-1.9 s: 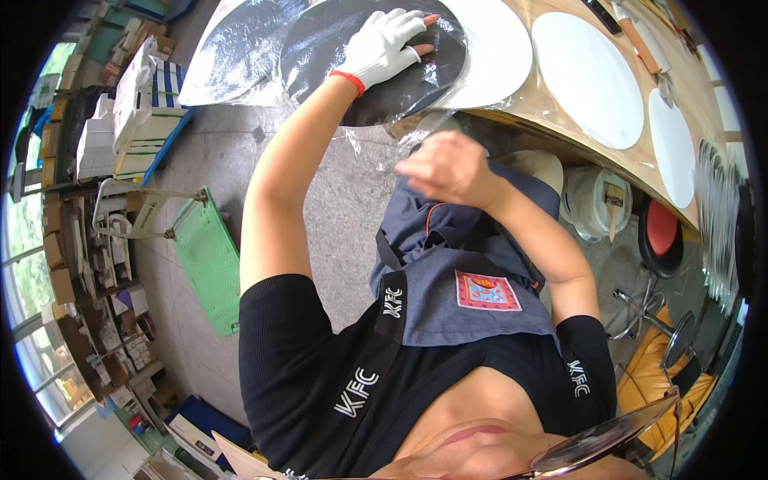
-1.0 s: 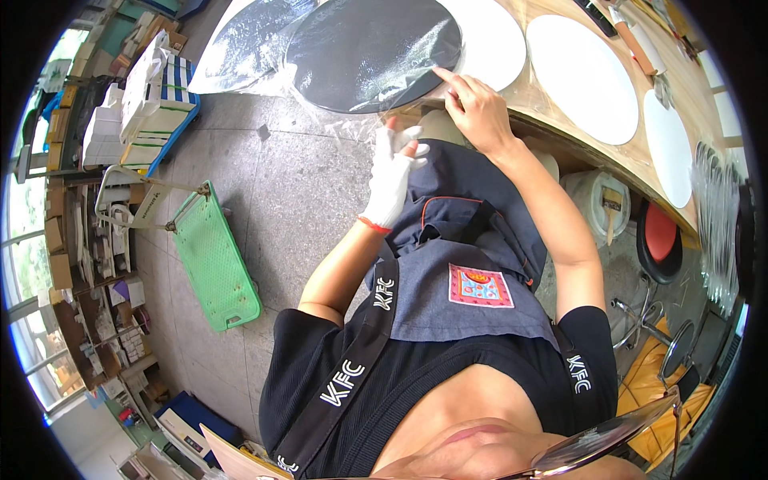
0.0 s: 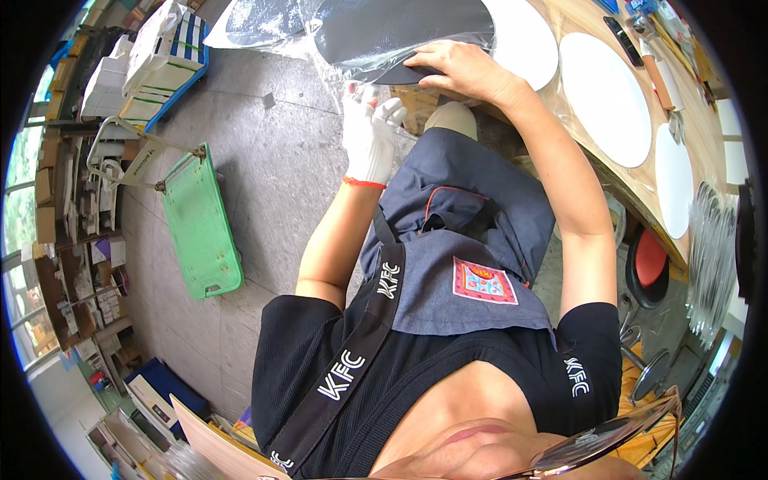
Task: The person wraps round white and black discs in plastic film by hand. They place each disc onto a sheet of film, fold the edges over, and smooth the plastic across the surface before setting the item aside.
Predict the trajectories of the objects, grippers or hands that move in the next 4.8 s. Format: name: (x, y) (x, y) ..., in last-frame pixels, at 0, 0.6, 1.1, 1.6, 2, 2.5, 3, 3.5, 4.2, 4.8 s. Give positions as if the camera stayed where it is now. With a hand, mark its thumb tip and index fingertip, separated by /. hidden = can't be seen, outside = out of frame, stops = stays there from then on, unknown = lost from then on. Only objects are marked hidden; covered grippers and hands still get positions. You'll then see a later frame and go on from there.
black round disc: (404, 31) (402, 29) (398, 14) (396, 9) (396, 11) (401, 13) (418, 51) (426, 77) (623, 183) (639, 223)
clear plastic sleeve: (398, 36) (396, 36) (396, 18) (393, 16) (393, 18) (397, 18) (411, 35) (422, 53) (421, 21) (421, 21)
left hand: (365, 97)/(351, 83) (382, 88)/(373, 69) (394, 52)/(374, 42) (385, 45)/(370, 36) (386, 46)/(370, 37) (397, 56)/(378, 46) (387, 74)/(413, 63) (389, 85)/(413, 78) (462, 131)/(472, 118) (578, 127)/(576, 122)
right hand: (424, 84)/(408, 59) (419, 57)/(411, 48) (419, 33)/(411, 34) (422, 48)/(407, 34) (420, 46)/(406, 34) (423, 44)/(410, 31) (450, 121)/(432, 106) (483, 131)/(472, 125) (632, 267)/(632, 251) (641, 291)/(641, 288)

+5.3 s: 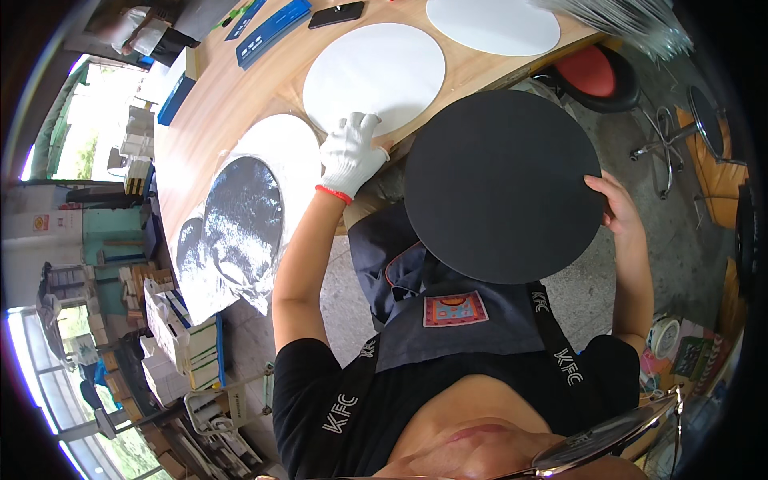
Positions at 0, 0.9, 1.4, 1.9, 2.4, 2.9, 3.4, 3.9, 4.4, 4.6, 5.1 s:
black round disc: (503, 186) (454, 139) (422, 115) (424, 110) (411, 103) (386, 93) (409, 90) (415, 92) (404, 93) stops
white round disc: (373, 80) (361, 78) (350, 74) (353, 73) (358, 83) (384, 98) (408, 94) (412, 97) (400, 98) hidden hidden
clear plastic sleeve: (373, 85) (378, 89) (368, 88) (369, 87) (376, 94) (384, 99) (410, 96) stops
left hand: (375, 144)/(376, 122) (350, 157)/(352, 149) (350, 167)/(338, 158) (358, 147)/(370, 141) (393, 167)/(404, 171) (407, 187)/(417, 186) (455, 154)/(436, 108) (448, 145)/(447, 99) (435, 148)/(440, 117) (419, 151)/(427, 120) (418, 148)/(426, 118)
right hand: (587, 174)/(578, 173) (521, 180)/(511, 177) (484, 153)/(482, 139) (496, 147)/(491, 136) (476, 134)/(475, 136) (397, 161)/(398, 167) (475, 94)/(489, 84) (480, 132)/(469, 148) (494, 96)/(494, 90) (528, 98)/(527, 91) (474, 136)/(470, 130)

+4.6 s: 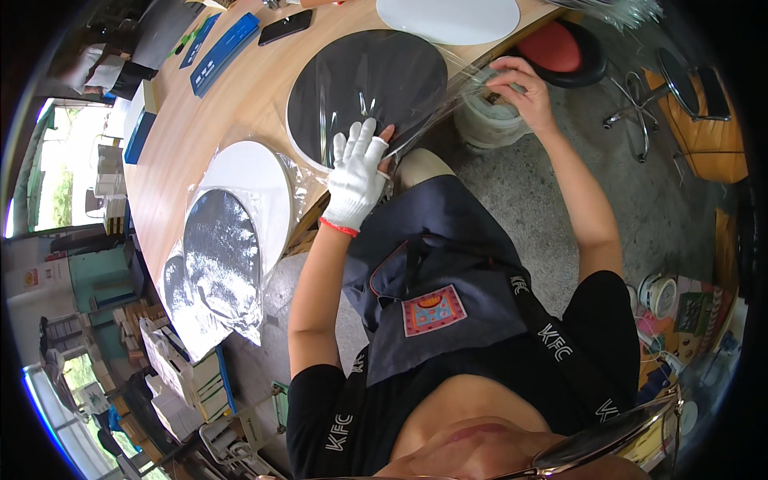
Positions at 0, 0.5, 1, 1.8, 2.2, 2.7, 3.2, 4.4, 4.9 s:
black round disc: (367, 101) (365, 99) (368, 100) (369, 100) (369, 102) (376, 105) (341, 1) (321, 8) (377, 101)
white round disc: hidden hidden hidden hidden hidden hidden (337, 11) (322, 15) hidden
clear plastic sleeve: (377, 106) (371, 105) (372, 106) (372, 108) (372, 109) (377, 111) (332, 12) (314, 17) (378, 108)
left hand: (385, 159)/(388, 127) (384, 156)/(387, 124) (372, 188)/(392, 170) (359, 203)/(362, 185) (359, 187)/(363, 173) (355, 194)/(355, 182) outside (199, 68)/(207, 52) (351, 200)/(357, 188)
right hand: (492, 87)/(490, 80) (440, 136)/(435, 130) (449, 151)/(440, 109) (427, 171)/(425, 158) (433, 172)/(431, 169) (446, 174)/(419, 123) (512, 20)/outside outside (488, 128)/(477, 121)

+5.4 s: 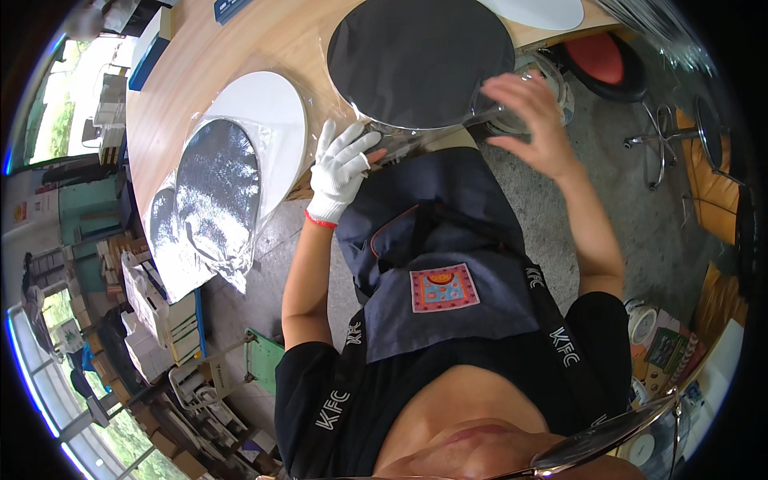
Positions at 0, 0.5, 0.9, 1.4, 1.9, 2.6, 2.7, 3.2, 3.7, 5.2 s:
left hand: (371, 162)/(377, 149) (388, 101)/(399, 78) (393, 102)/(403, 78) (397, 103)/(403, 79) (390, 107)/(398, 79) (382, 169)/(385, 156) (379, 167)/(381, 154) (361, 140)/(365, 152) (349, 153)/(344, 150) (441, 170)/(454, 162)
right hand: (492, 129)/(487, 93) (457, 142)/(456, 140) (410, 169)/(407, 148) (393, 182)/(392, 163) (410, 196)/(400, 182) (508, 126)/(509, 117) (509, 123)/(513, 116) (504, 104)/(516, 98) (542, 87)/(549, 79) unknown

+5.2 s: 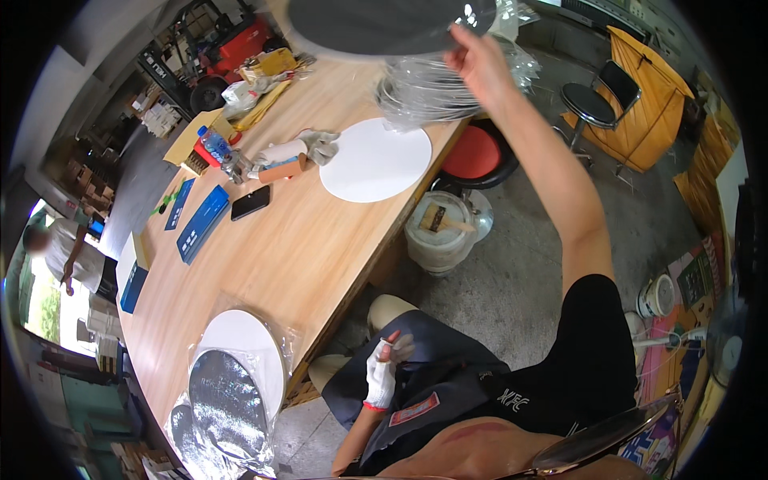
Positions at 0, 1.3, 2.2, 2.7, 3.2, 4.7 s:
black round disc: (228, 406) (224, 420) (224, 403) (161, 360) (292, 263) (303, 269)
white round disc: (376, 160) (376, 160) (376, 160) (376, 160) (376, 160) (457, 196)
clear plastic sleeve: (228, 412) (228, 422) (231, 408) (164, 356) (295, 262) (304, 270)
left hand: (385, 345)/(398, 331) (248, 428)/(234, 416) (271, 421)/(278, 420) (198, 360)/(197, 354) (331, 245)/(328, 246) (304, 332)/(300, 334)
right hand: (461, 31)/(457, 36) (249, 359)/(245, 349) (268, 406)/(251, 411) (210, 324)/(198, 317) (331, 254)/(331, 251) (522, 207)/(517, 195)

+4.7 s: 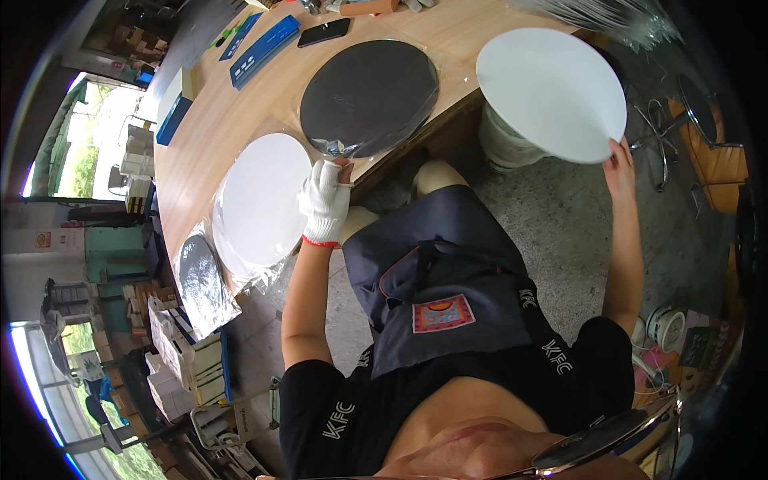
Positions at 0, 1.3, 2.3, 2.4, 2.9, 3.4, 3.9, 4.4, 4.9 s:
black round disc: (368, 98) (368, 98) hidden hidden hidden hidden hidden hidden (395, 90)
white round disc: (551, 95) (399, 118) (367, 102) (368, 103) (375, 102) (375, 103) (376, 109) (423, 73) hidden
clear plastic sleeve: (368, 101) (371, 110) (369, 109) (369, 111) (379, 110) (379, 111) (379, 114) (433, 79) (400, 94)
left hand: (349, 167)/(344, 167) (378, 198)/(379, 195) (359, 187)/(361, 162) (362, 194)/(369, 179) (370, 177)/(374, 153) (370, 172)/(378, 152) (379, 175)/(388, 163) (409, 219)/(410, 193) (372, 205)/(353, 186)
right hand: (612, 140)/(610, 127) (450, 162)/(445, 156) (425, 121)/(424, 130) (426, 123)/(428, 132) (448, 139)/(449, 144) (418, 162)/(423, 149) (449, 141)/(439, 141) (469, 85)/(460, 57) (459, 137)/(427, 110)

